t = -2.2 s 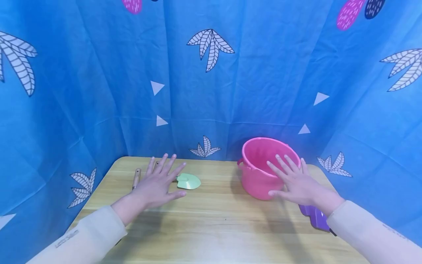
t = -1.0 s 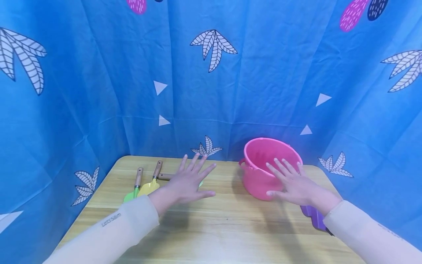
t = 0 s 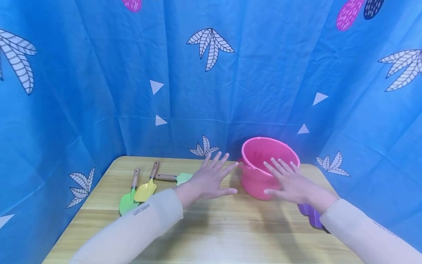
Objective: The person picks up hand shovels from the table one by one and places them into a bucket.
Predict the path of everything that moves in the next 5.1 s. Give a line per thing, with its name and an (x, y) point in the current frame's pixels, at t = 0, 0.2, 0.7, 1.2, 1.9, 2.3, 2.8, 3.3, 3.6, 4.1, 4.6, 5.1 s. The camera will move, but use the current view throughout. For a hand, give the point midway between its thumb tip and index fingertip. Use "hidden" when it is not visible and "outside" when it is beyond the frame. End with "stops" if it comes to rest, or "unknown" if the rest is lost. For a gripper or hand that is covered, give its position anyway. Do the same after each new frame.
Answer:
left hand: (235, 177) (240, 177) (244, 174) (246, 172) (250, 172) (249, 172) (251, 172) (252, 172) (252, 173) (249, 175) (247, 177) (245, 176)
right hand: (263, 177) (263, 177) (263, 178) (262, 179) (261, 180) (263, 181) (264, 178) (264, 182) (264, 182) (261, 185) (261, 188) (261, 189)

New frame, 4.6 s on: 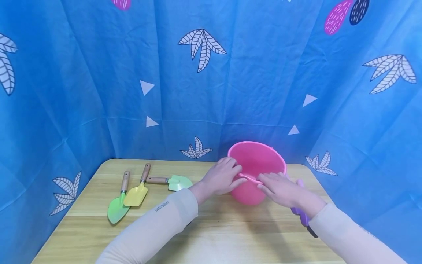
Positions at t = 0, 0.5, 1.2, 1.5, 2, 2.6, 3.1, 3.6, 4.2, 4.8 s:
pink plastic bucket: (255, 174) (254, 175) (248, 178) (246, 179) (240, 180) (234, 182) (230, 183) (227, 185) (223, 187) (221, 188)
left hand: (239, 178) (238, 177) (233, 182) (231, 184) (225, 188) (219, 191) (216, 193) (214, 197) (210, 200) (207, 201)
right hand: (254, 189) (254, 190) (251, 195) (249, 196) (242, 197) (237, 199) (234, 201) (230, 203) (227, 206) (225, 207)

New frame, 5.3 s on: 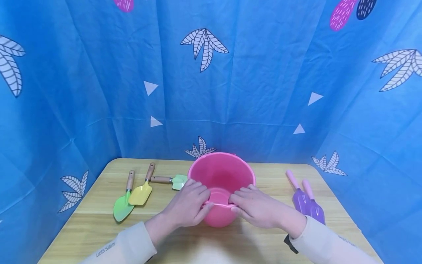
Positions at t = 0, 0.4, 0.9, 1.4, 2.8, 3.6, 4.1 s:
left hand: (207, 205) (207, 205) (207, 206) (206, 202) (155, 161) (160, 173) (163, 176)

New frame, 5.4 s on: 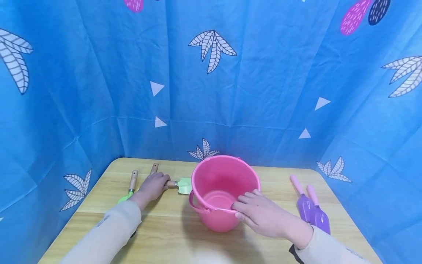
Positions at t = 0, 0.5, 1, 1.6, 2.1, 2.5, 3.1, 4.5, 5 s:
pale green square shovel with wooden handle: (178, 184) (179, 183) (180, 182) (180, 180) (178, 179) (178, 181) (172, 184) (179, 152) (189, 149)
left hand: (165, 185) (166, 183) (167, 181) (166, 177) (167, 173) (170, 175) (167, 176) (173, 140) (182, 135)

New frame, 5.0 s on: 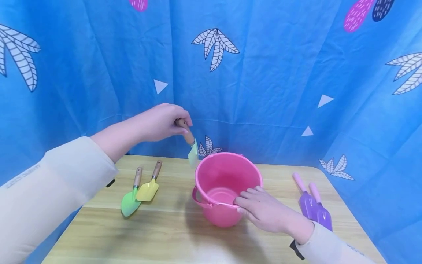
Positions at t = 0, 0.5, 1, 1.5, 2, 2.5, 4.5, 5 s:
pale green square shovel with wooden handle: (193, 145) (207, 156) (215, 171) (222, 185) (227, 193) (231, 195) hidden (221, 196)
left hand: (185, 131) (200, 144) (209, 161) (217, 175) (224, 185) (229, 190) unknown

